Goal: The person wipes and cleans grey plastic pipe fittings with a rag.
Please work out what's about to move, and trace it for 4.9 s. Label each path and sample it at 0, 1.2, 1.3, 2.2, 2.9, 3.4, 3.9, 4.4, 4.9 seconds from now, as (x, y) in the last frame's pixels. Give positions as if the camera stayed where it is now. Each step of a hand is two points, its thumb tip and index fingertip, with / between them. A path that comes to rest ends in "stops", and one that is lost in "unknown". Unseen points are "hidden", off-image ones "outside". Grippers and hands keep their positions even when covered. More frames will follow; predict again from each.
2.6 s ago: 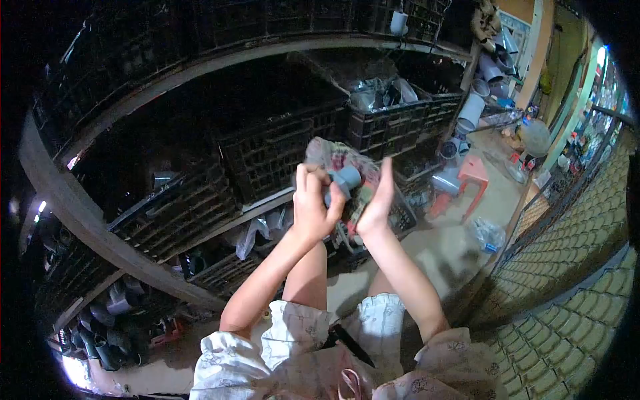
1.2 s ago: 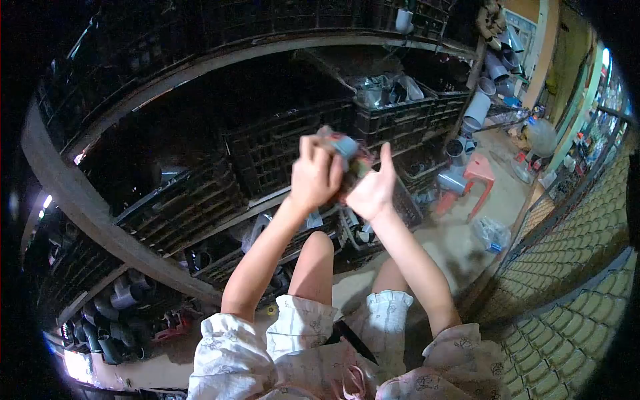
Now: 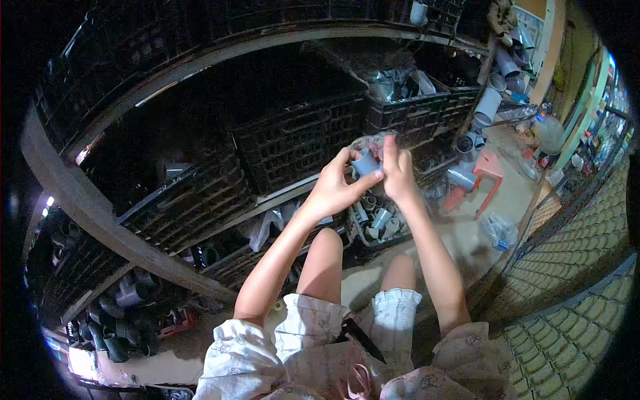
grey threaded plastic pipe fitting: (365, 164) hidden hidden (320, 101) (323, 98) (325, 96) (332, 88) (340, 102) (339, 99)
grey and red patterned rag: (372, 146) (355, 97) (347, 92) (341, 72) (335, 97) (344, 124) (339, 116) (342, 130) (345, 137)
left hand: (376, 175)/(362, 163) (323, 95)/(317, 106) (320, 89)/(312, 99) (308, 76)/(312, 87) (306, 83)/(310, 91) (306, 74)/(315, 84) (318, 73)/(323, 80) (323, 84)/(324, 91) (318, 83)/(321, 91)
right hand: (387, 137)/(380, 165) (340, 102)/(344, 110) (330, 100)/(337, 106) (329, 75)/(338, 85) (326, 109)/(331, 101) (355, 94)/(343, 97) (358, 78)/(337, 94) (359, 101)/(345, 95) (361, 118)/(349, 113)

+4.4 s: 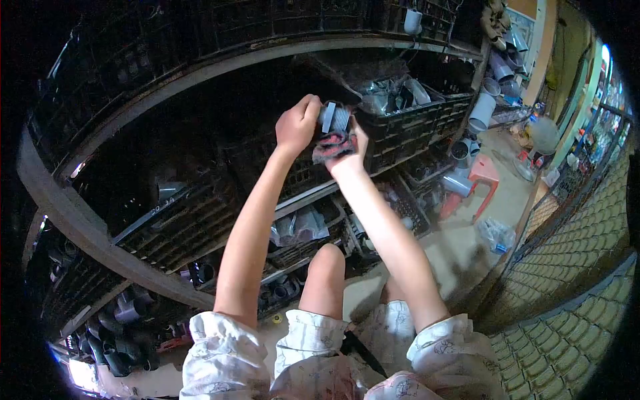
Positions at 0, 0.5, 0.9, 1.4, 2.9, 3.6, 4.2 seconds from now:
grey threaded plastic pipe fitting: (334, 118) (332, 114) (330, 128) hidden (324, 130) (323, 130) (332, 125)
grey and red patterned rag: (336, 146) (339, 154) (350, 117) (339, 139) (344, 147) (338, 164) (361, 130)
left hand: (316, 99)/(317, 106) (311, 98)/(314, 106) (317, 105)/(319, 112) (316, 103)/(314, 113) (319, 101)/(321, 117) (323, 101)/(320, 121) (329, 106)/(330, 116)
right hand: (353, 115)/(339, 110) (356, 134)/(343, 129) (346, 114)/(342, 120) (328, 139)/(328, 129) (319, 158)/(329, 152) (342, 123)/(325, 151) (329, 141)/(344, 128)

